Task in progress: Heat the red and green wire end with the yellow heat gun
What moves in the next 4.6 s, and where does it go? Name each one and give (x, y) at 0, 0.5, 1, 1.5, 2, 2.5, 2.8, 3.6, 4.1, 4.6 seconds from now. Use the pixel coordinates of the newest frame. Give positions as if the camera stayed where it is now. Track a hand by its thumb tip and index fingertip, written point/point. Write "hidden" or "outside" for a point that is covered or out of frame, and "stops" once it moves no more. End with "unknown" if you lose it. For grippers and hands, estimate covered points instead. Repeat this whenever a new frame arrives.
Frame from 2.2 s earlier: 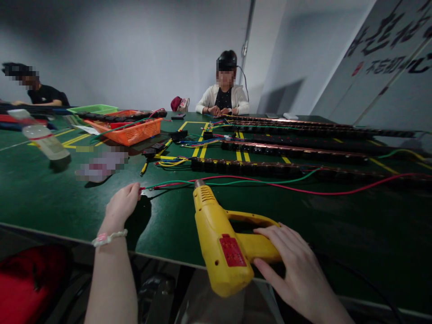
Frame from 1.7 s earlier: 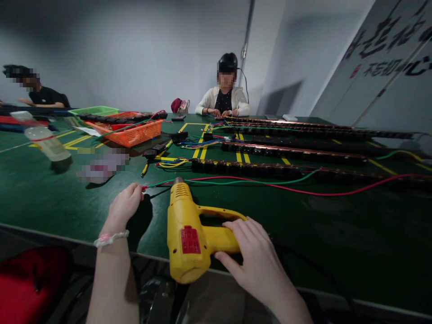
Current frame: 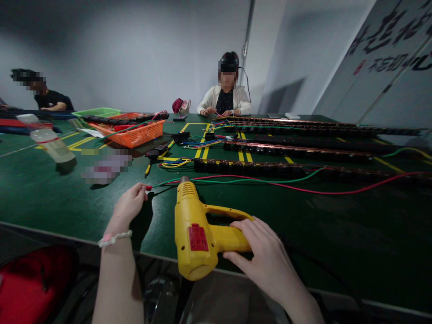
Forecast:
yellow heat gun: (198, 231) (237, 233) (231, 232) (191, 234) (165, 239) (162, 241) (172, 238) (225, 234) (218, 232) (186, 234)
right hand: (227, 252)/(231, 228) (265, 251)/(268, 229) (270, 239)/(264, 234) (217, 255)/(225, 231) (186, 263)/(198, 236) (183, 267)/(197, 237) (194, 263)/(207, 234) (254, 254)/(261, 235) (244, 255)/(254, 234) (210, 257)/(219, 231)

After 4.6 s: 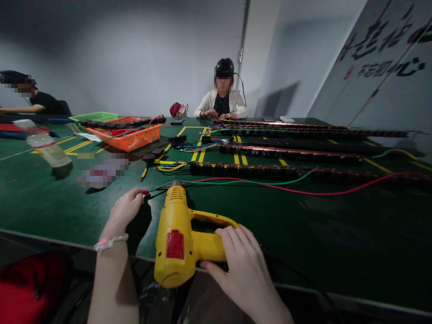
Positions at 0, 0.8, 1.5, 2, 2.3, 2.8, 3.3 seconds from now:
yellow heat gun: (181, 237) (150, 251) (182, 250) (222, 234) (231, 233) (218, 233) (176, 237)
right hand: (204, 259)/(213, 233) (170, 277)/(186, 242) (209, 274)/(217, 243) (249, 255)/(256, 234) (255, 255)/(265, 236) (239, 260)/(252, 239) (197, 261)/(209, 237)

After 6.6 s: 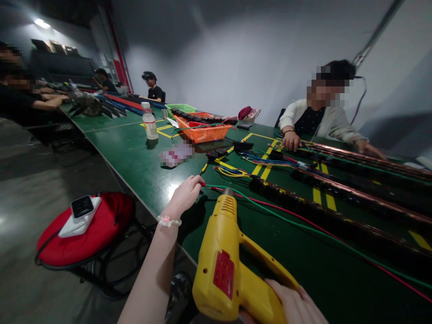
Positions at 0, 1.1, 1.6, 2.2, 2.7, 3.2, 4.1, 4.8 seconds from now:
yellow heat gun: hidden hidden hidden (241, 269) (214, 259) (199, 261) (257, 304) (237, 286)
green wire: (290, 221) (318, 244) stops
red wire: (324, 230) (365, 245) (382, 257) (389, 267) (387, 264) (393, 272) (398, 276) (386, 269)
left hand: (199, 184)/(204, 187) (216, 195)/(218, 195) (214, 187)/(210, 189) (212, 188)/(206, 192) (207, 189)/(202, 193) (206, 184)/(203, 188) (206, 183)/(203, 187) (207, 186)/(204, 190)

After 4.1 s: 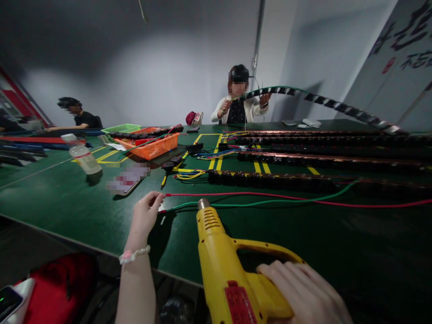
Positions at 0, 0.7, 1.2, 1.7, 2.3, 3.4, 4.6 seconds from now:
yellow heat gun: (228, 274) (210, 269) (198, 266) (180, 265) (218, 270) (234, 262) (187, 268)

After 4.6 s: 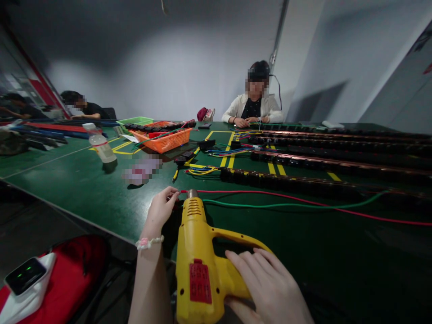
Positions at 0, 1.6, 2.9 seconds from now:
yellow heat gun: (202, 263) hidden (207, 256)

